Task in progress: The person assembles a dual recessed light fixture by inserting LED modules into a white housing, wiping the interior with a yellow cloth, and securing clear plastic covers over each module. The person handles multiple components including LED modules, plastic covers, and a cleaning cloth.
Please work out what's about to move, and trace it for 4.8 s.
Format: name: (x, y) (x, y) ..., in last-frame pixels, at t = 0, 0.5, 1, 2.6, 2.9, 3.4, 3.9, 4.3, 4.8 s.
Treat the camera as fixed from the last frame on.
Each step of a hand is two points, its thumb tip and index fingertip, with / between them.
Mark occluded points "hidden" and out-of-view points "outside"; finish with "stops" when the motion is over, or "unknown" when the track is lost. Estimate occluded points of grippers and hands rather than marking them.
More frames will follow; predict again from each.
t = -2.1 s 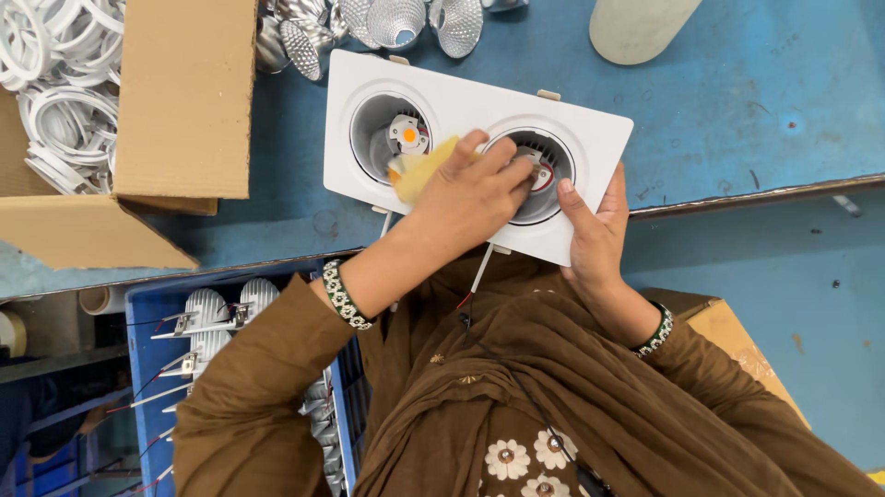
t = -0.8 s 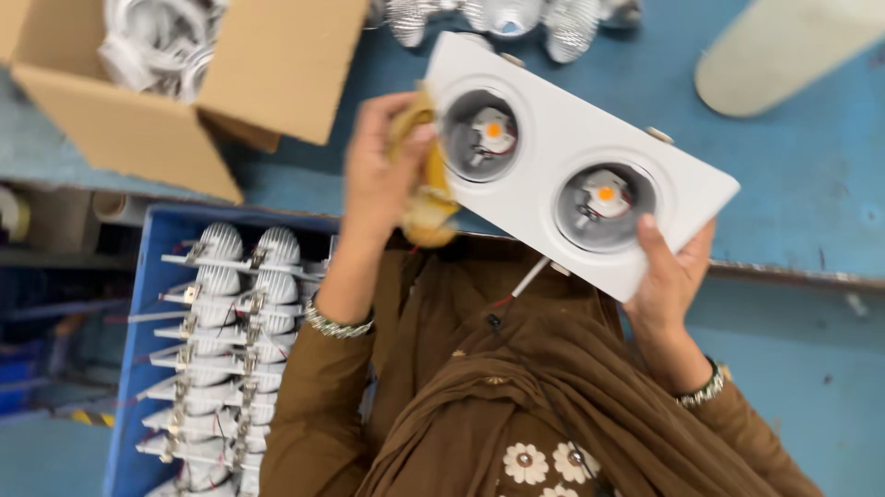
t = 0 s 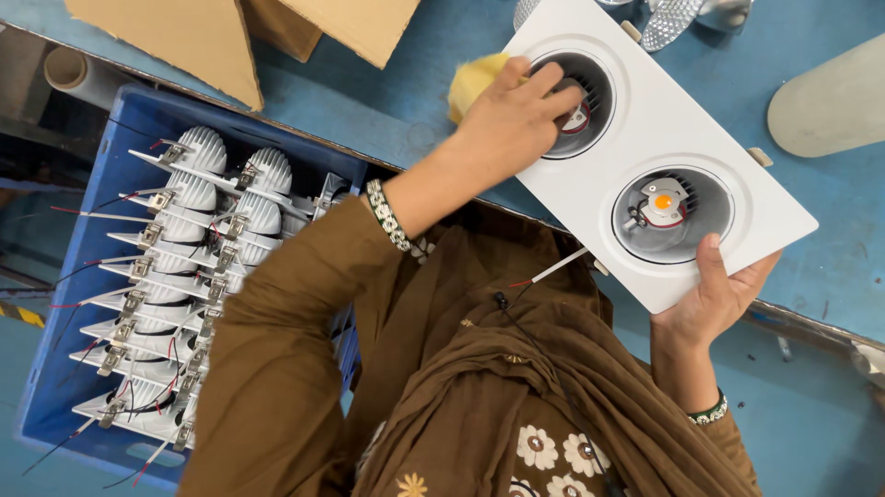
white dual light fixture: (639, 155) (637, 156) (644, 160) (626, 157) (627, 153) (625, 161) (623, 158) (624, 162) (658, 122)
yellow cloth: (477, 86) (491, 45) (483, 57) outside outside stops
silver reflector cup: hidden hidden hidden hidden hidden hidden hidden outside (753, 188)
left hand: (545, 126)/(550, 120) (540, 111)/(541, 109) (548, 105)/(551, 98) outside outside outside outside outside (707, 236)/(778, 115)
right hand: (707, 233)/(760, 203) (703, 228)/(762, 192) (716, 232)/(768, 204) (712, 229)/(762, 199) (717, 228)/(765, 196) (717, 232)/(763, 201) (711, 233)/(757, 202) (719, 231)/(766, 198) (807, 201)/(783, 163)

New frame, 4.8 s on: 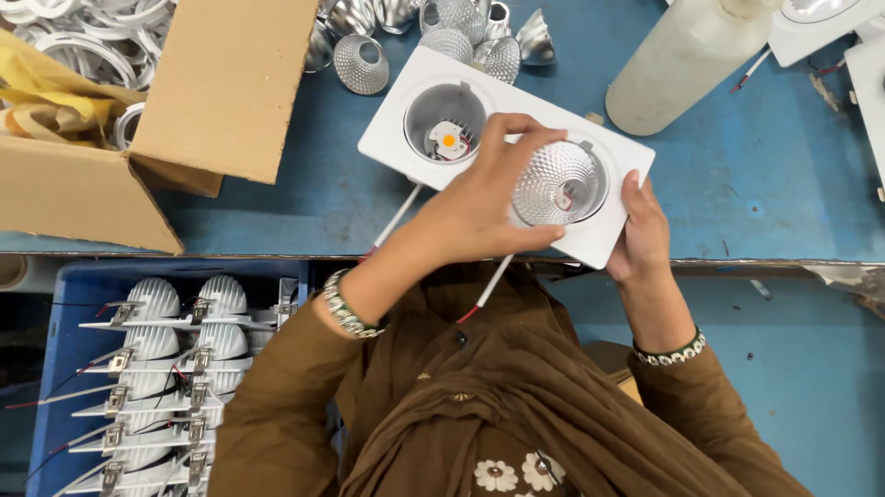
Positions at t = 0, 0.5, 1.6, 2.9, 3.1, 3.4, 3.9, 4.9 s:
white dual light fixture: (503, 152) (504, 166) (505, 166) (504, 171) (503, 171) (501, 171) (506, 165) (498, 177)
silver reflector cup: (559, 184) (562, 200) (556, 203) (557, 207) (556, 207) (554, 207) (550, 209) (549, 220)
left hand: (546, 230)/(549, 129) (556, 239)/(570, 161) (549, 236)/(556, 173) (553, 240)/(550, 177) (553, 239)/(553, 177) (559, 242)/(550, 176) (555, 171)/(552, 94) (557, 190)/(548, 128)
right hand: (628, 176)/(608, 152) (622, 207)/(612, 178) (613, 219)/(613, 191) (606, 231)/(611, 199) (605, 232)/(610, 200) (602, 233)/(607, 203) (596, 244)/(584, 223) (569, 282)/(550, 249)

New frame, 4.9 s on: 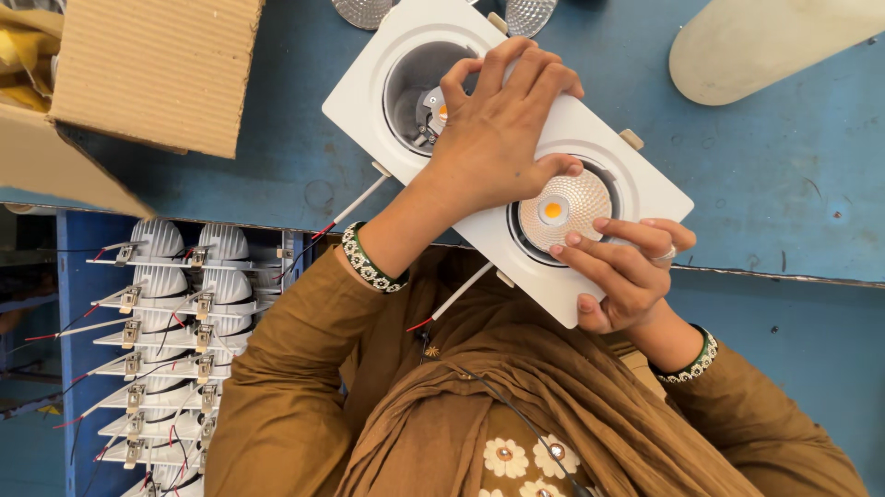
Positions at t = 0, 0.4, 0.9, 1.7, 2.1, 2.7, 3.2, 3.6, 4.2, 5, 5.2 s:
white dual light fixture: (503, 155) (500, 158) (474, 164) (467, 156) (465, 155) (472, 155) (480, 151) (484, 142) (484, 142) (496, 137) (495, 136)
silver reflector cup: (563, 207) (559, 207) (536, 197) (538, 191) (536, 185) (542, 188) (541, 192) (548, 188) stops
silver reflector cup: (362, 10) (362, 10) (362, 10) outside outside (421, 90) (413, 98) (408, 87) (408, 91) (421, 89) (420, 89)
left hand: (577, 172)/(573, 93) (583, 175)/(569, 97) (486, 17)/outside outside outside (403, 56)/(399, 46) (404, 66)/outside (405, 82)/outside (410, 95)/(391, 5) (417, 68)/(388, 26) (417, 68)/(384, 28)
right hand: (574, 292)/(558, 247) (566, 279)/(553, 251) (460, 252)/(473, 157) (453, 257)/(448, 176) (452, 257)/(447, 177) (454, 262)/(449, 182) (454, 266)/(444, 181) (438, 176)/(419, 80) (432, 176)/(425, 102) (439, 176)/(427, 133) (442, 170)/(429, 132)

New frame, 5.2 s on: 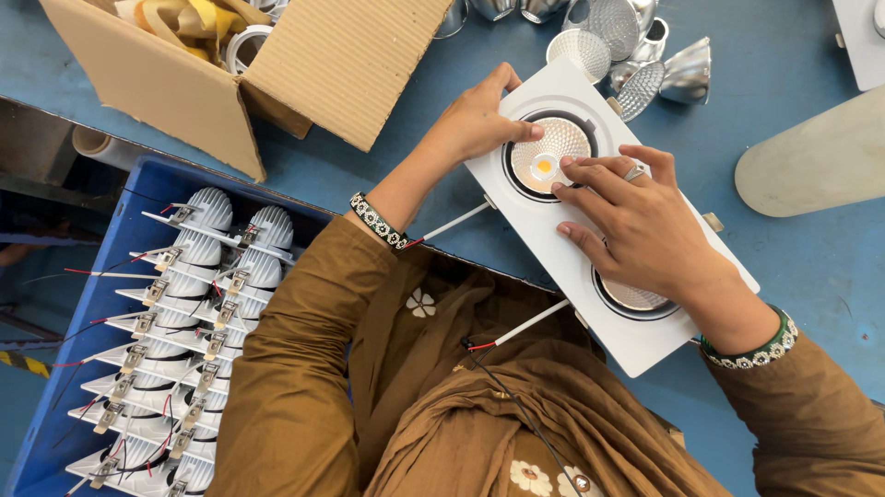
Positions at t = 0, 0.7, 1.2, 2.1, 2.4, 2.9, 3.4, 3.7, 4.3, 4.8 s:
white dual light fixture: (603, 210) (602, 212) (597, 202) (605, 204) (608, 214) (616, 193) (600, 178) (605, 180) (610, 190) (583, 186)
silver reflector cup: (550, 155) (551, 154) (543, 147) (572, 124) stops
white-rimmed clear cover: hidden hidden hidden hidden outside (427, 65) (430, 163) (436, 164) (392, 202) (624, 262)
left hand: (540, 135)/(517, 95) (548, 129)/(512, 101) (539, 118)/(507, 89) outside outside (397, 84)/(383, 75) (455, 192)/(448, 169) (439, 196)/(441, 137) (428, 233)/(391, 159) (630, 327)/(629, 207)
right hand: (563, 227)/(559, 193) (562, 227)/(545, 172) (692, 225)/(724, 162) (730, 303)/(672, 223) (730, 301)/(678, 233) (737, 270)/(691, 217) (690, 269)/(652, 225) (696, 270)/(650, 226) (661, 325)/(636, 237) (570, 273)/(590, 238)

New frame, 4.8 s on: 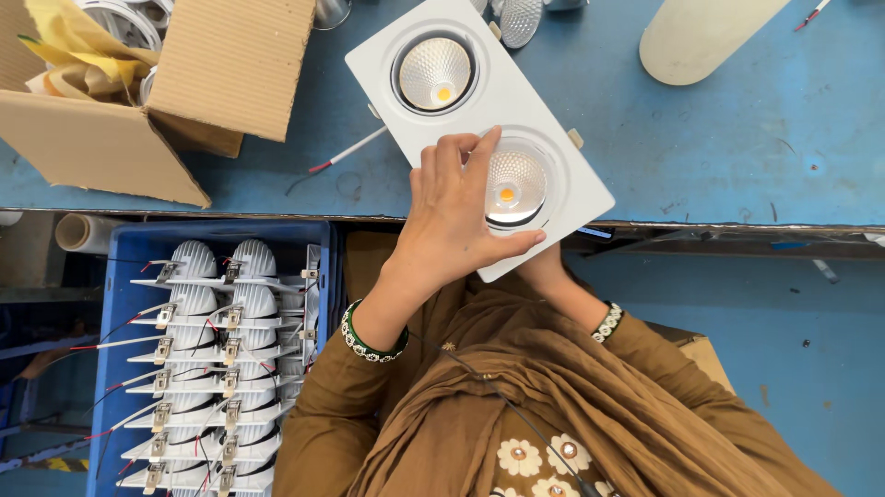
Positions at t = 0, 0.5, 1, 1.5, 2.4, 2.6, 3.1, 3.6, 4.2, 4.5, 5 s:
white dual light fixture: (478, 130) (465, 122) (465, 124) (464, 123) (466, 127) (470, 122) (467, 131) (463, 131) (459, 126) (456, 124) (458, 132)
white-rimmed clear cover: (507, 182) (493, 177) (495, 179) (493, 178) (510, 178) (511, 174) hidden hidden (471, 185) stops
left hand: (537, 242)/(492, 129) (508, 234)/(487, 123) (493, 238)/(497, 127) (489, 235)/(499, 125) (535, 200)/(514, 124) (540, 185)/(511, 101) (564, 161)/(512, 74) (566, 157)/(503, 60) (437, 108)/(415, 54) (437, 129)/(420, 79) outside
right hand: (495, 215)/(505, 176) (469, 214)/(493, 168) (469, 221)/(483, 182) (472, 222)/(491, 180) (478, 224)/(490, 191) (479, 215)/(493, 178) (472, 220)/(495, 176) (474, 221)/(496, 175) (473, 233)/(481, 209) (491, 236)/(531, 165) (498, 227)/(511, 177)

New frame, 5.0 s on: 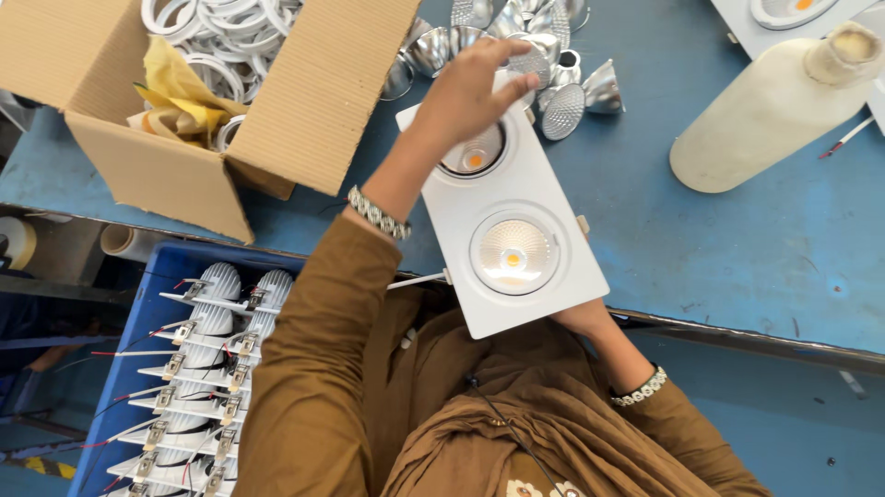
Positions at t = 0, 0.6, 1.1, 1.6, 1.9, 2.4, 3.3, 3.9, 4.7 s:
white dual light fixture: (498, 200) (491, 197) (502, 193) (477, 196) (490, 200) (502, 195) (493, 203) stops
white-rimmed clear cover: hidden hidden hidden (329, 231) (360, 222) (365, 221) (301, 295) (462, 134) (467, 139)
left hand: (542, 81)/(532, 44) (264, 7)/outside outside (344, 253)/(338, 236) (377, 249)/(382, 231) (373, 263)/(372, 199) (309, 334)/(323, 245) (485, 162)/(467, 93) (491, 165)/(478, 101)
right hand: (524, 290)/(541, 246) (523, 294)/(531, 264) (535, 285)/(545, 253) (512, 285)/(548, 220) (524, 289)/(535, 250) (533, 288)/(541, 255) (519, 289)/(551, 227) (522, 292)/(534, 253) (520, 297)/(533, 256)

